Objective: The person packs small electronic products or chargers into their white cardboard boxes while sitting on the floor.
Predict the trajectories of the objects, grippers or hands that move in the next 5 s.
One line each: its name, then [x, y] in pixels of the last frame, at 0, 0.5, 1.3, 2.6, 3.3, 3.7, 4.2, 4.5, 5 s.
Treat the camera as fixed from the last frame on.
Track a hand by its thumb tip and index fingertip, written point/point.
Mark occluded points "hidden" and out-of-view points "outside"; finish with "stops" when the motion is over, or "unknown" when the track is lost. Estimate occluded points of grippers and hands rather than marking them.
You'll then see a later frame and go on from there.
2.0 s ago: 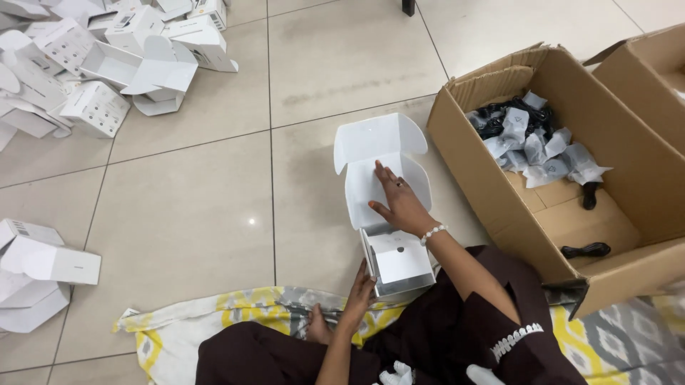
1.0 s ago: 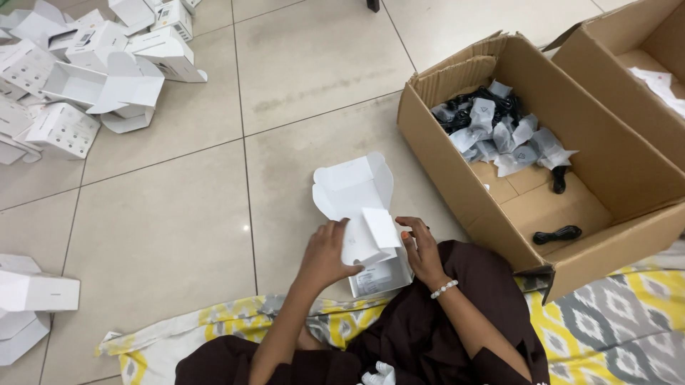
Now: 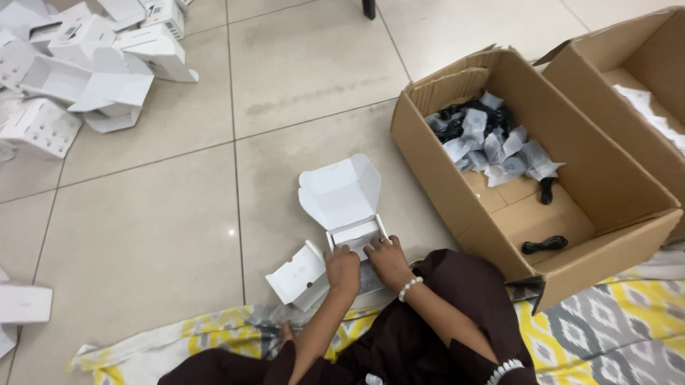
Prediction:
coiled black cable: [544, 245] [544, 245] [501, 223] [376, 249] [359, 250] [359, 250] hidden hidden hidden
charger in translucent bag: hidden hidden hidden hidden [449, 169] [441, 158] [377, 258] [361, 273] [343, 256]
left hand: [350, 264]/[351, 262] [483, 191]/[488, 174] [475, 191]/[485, 177] [366, 232]/[371, 232] [460, 186]/[461, 179] [455, 186]/[435, 151] [359, 266]/[388, 240] [352, 297]/[350, 241] [348, 271]/[341, 246]
right hand: [377, 254]/[373, 249] [502, 186]/[503, 175] [504, 229]/[508, 226] [383, 237]/[382, 237] [467, 166]/[461, 156] [450, 162]/[440, 155] [401, 254]/[384, 246] [369, 263]/[359, 264] [364, 265]/[351, 230]

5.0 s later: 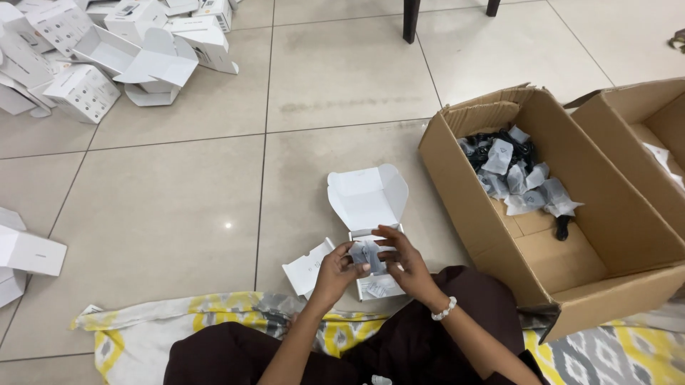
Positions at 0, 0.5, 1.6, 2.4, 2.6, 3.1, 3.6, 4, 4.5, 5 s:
white cardboard insert: [307, 268] [307, 268] [307, 268] [312, 275] [310, 264] [379, 252] [376, 258] [376, 259] [372, 255] [368, 251]
charger in translucent bag: [366, 256] [403, 241] [368, 255] [381, 245] hidden hidden hidden hidden hidden hidden
left hand: [369, 270]/[364, 246] [372, 275]/[369, 255] [357, 268]/[359, 269] [300, 296]/[287, 252] [290, 281]/[279, 235] [355, 266]/[350, 218] [355, 279]/[352, 228] [358, 277]/[353, 227] [368, 275]/[335, 220] [361, 276]/[340, 229]
right hand: [387, 266]/[380, 229] [403, 254]/[412, 231] [386, 262]/[379, 252] [344, 260]/[311, 238] [347, 266]/[320, 221] [409, 259]/[417, 196] [409, 266]/[381, 213] [406, 265]/[383, 214] [387, 257]/[393, 205] [393, 270]/[387, 211]

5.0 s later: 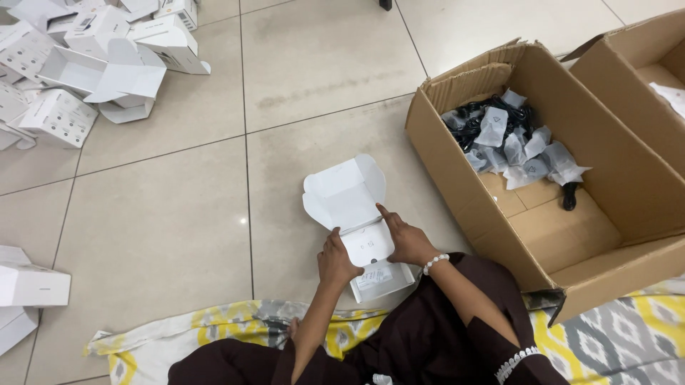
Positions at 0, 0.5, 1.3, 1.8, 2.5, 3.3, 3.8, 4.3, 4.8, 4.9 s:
white product box: [356, 220] [363, 233] [378, 253] [376, 256] [364, 244] [361, 243] [363, 233] [361, 237] [363, 244] [379, 246]
left hand: [363, 271]/[335, 226] [330, 213]/[314, 216] [369, 263]/[341, 241] [365, 266]/[344, 243] [357, 290]/[345, 252] [336, 257]/[324, 230] [338, 247]/[336, 242] [347, 250]/[325, 228] [339, 263]/[349, 252] [362, 273]/[354, 248]
right hand: [393, 263]/[380, 202] [392, 184]/[393, 181] [400, 250]/[397, 234] [389, 257]/[401, 222] [403, 281]/[383, 239] [395, 245]/[392, 216] [393, 241]/[391, 208] [381, 243]/[394, 208] [401, 266]/[408, 240] [429, 261]/[443, 224]

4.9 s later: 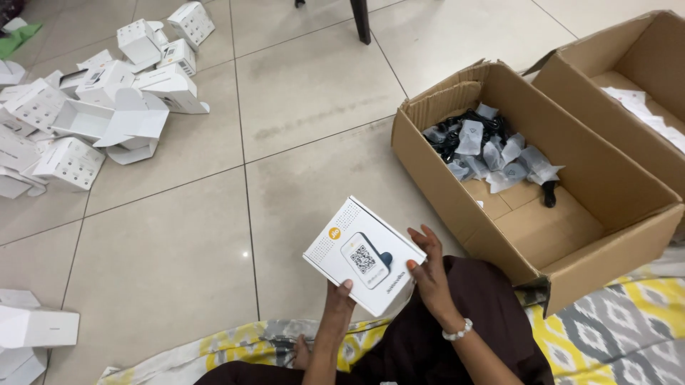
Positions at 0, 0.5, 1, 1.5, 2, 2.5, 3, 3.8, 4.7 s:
white product box: [363, 256] [684, 351] [639, 317] [633, 317] stops
white product box: hidden hidden hidden hidden [186, 227] [283, 219] [340, 238] [350, 260] [347, 243]
white cardboard insert: hidden hidden hidden hidden hidden hidden hidden [355, 257] [359, 275]
left hand: [348, 281]/[341, 261] [660, 381]/[588, 305] [611, 342]/[595, 307] [448, 272]/[454, 256] [314, 269]/[313, 260] [278, 234]/[263, 231] [325, 260]/[312, 254] [332, 283]/[329, 274] [323, 280]/[305, 264]
right hand: [406, 262]/[417, 228] outside [671, 346]/[680, 349] [482, 263]/[482, 257] [364, 251]/[363, 247] [323, 236]/[324, 219] [364, 244]/[376, 235] [369, 236]/[389, 210] [361, 263]/[359, 238]

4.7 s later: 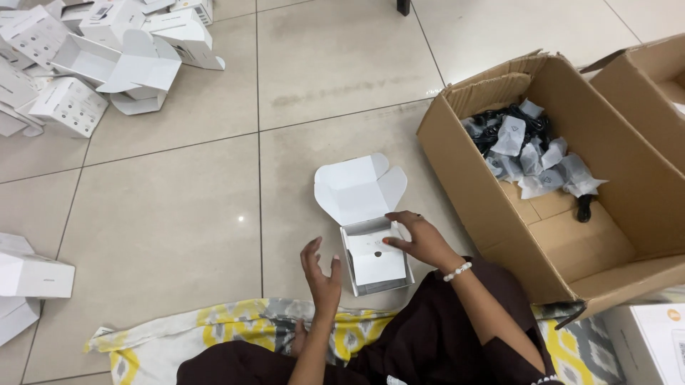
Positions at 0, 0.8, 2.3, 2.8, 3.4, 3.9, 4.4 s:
white cardboard insert: [376, 257] [305, 238] [289, 268] stops
coiled black cable: hidden hidden hidden [503, 202] [509, 190] [515, 180] [383, 242]
left hand: [341, 258]/[324, 239] [320, 256]/[291, 219] [486, 185]/[490, 159] [493, 188]/[495, 177] [493, 187]/[498, 172] [492, 200]/[487, 167] [373, 249]/[371, 237]
right hand: [384, 247]/[385, 220] [407, 233]/[405, 225] [499, 164]/[499, 156] [470, 195]/[462, 173] [468, 211]/[466, 205] [507, 192]/[509, 180] [404, 242]/[401, 233]

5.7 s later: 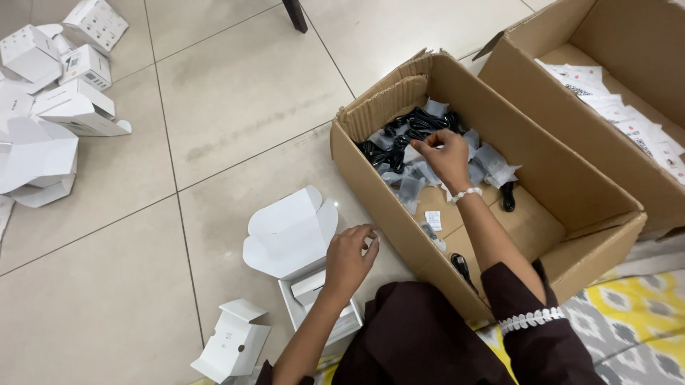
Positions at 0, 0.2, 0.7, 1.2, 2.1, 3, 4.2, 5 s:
white cardboard insert: [232, 342] [232, 342] [232, 342] [232, 342] [232, 342] [232, 342] [232, 342] [252, 328]
charger in translucent bag: [415, 154] [406, 202] [324, 334] [283, 345] [295, 331] [329, 309] [303, 307] hidden
left hand: [379, 242]/[377, 233] [373, 237]/[363, 210] [317, 346]/[321, 305] [299, 346]/[307, 324] [312, 331]/[305, 316] [317, 313]/[311, 307] [306, 324]/[301, 320] [235, 380]/[206, 326]
right hand: [415, 146]/[426, 148] [400, 182]/[406, 176] [307, 308]/[288, 309] [307, 331]/[260, 350] [315, 339]/[295, 309] [339, 317]/[331, 290] [324, 304]/[313, 293] [287, 336]/[256, 286]

